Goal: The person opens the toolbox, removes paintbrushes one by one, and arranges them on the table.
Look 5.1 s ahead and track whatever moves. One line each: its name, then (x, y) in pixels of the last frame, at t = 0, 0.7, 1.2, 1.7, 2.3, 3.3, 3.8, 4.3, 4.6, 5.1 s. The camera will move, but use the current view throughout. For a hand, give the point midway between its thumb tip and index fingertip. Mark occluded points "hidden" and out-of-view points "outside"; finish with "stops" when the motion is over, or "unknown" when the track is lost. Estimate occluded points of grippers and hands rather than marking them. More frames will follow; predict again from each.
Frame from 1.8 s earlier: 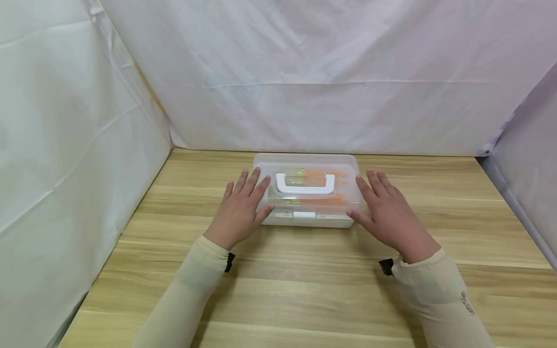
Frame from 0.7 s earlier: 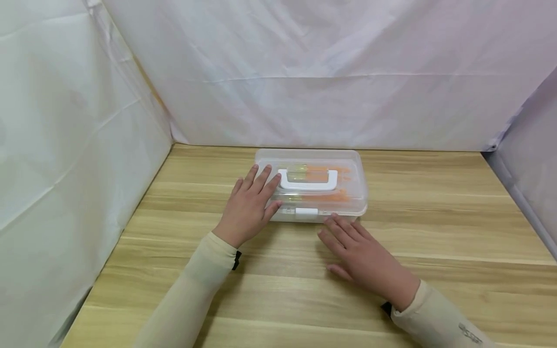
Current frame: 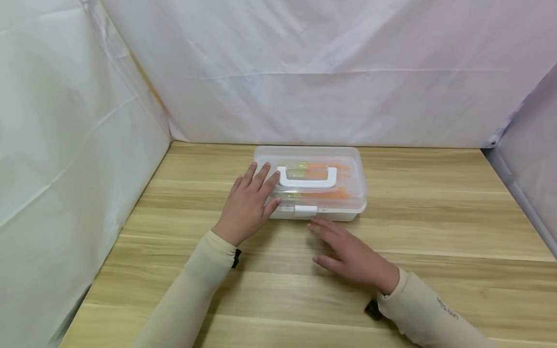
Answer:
right hand: (313, 242) (317, 225) (316, 225) (316, 227) (318, 228) (317, 230) (315, 231) (316, 234) (316, 237) (332, 218)

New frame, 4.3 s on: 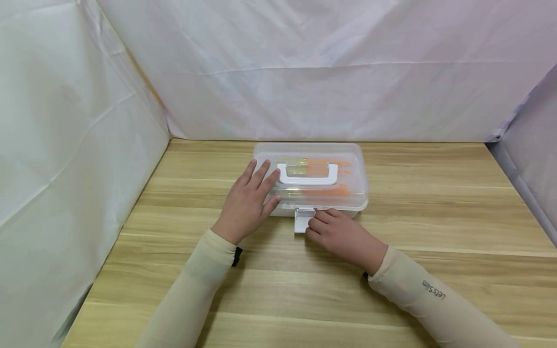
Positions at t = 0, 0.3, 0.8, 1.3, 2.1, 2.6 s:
right hand: (316, 232) (316, 235) (333, 217) (358, 191) (358, 190) (360, 185)

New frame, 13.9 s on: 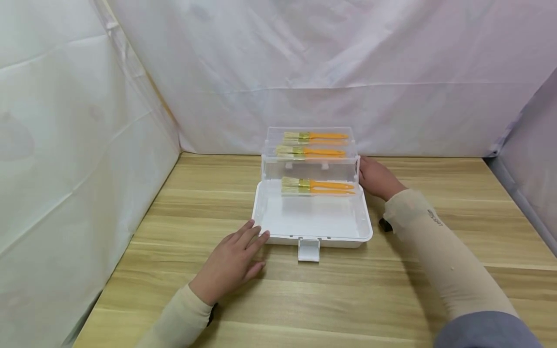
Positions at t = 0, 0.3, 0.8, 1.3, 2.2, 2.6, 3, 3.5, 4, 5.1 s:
left hand: (267, 251) (267, 252) (276, 248) (278, 248) (289, 244) stops
right hand: (353, 161) (354, 164) (354, 165) (359, 161) (352, 164) (332, 172) (323, 180) stops

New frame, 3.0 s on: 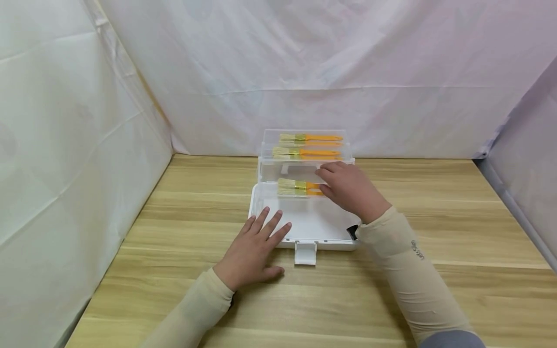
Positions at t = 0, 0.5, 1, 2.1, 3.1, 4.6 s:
orange-handled paintbrush: (312, 186) (312, 186) (312, 185) (312, 179) (319, 169) (385, 158)
right hand: (320, 181) (316, 185) (315, 187) (319, 185) (330, 171) (394, 161)

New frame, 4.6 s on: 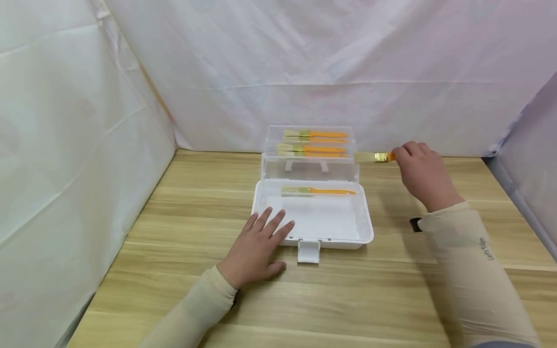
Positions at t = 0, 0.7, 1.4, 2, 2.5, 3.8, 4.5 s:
orange-handled paintbrush: (393, 157) (400, 158) (392, 167) stops
right hand: (401, 160) (407, 161) (399, 167) (393, 169) (398, 166) (343, 174) (321, 190)

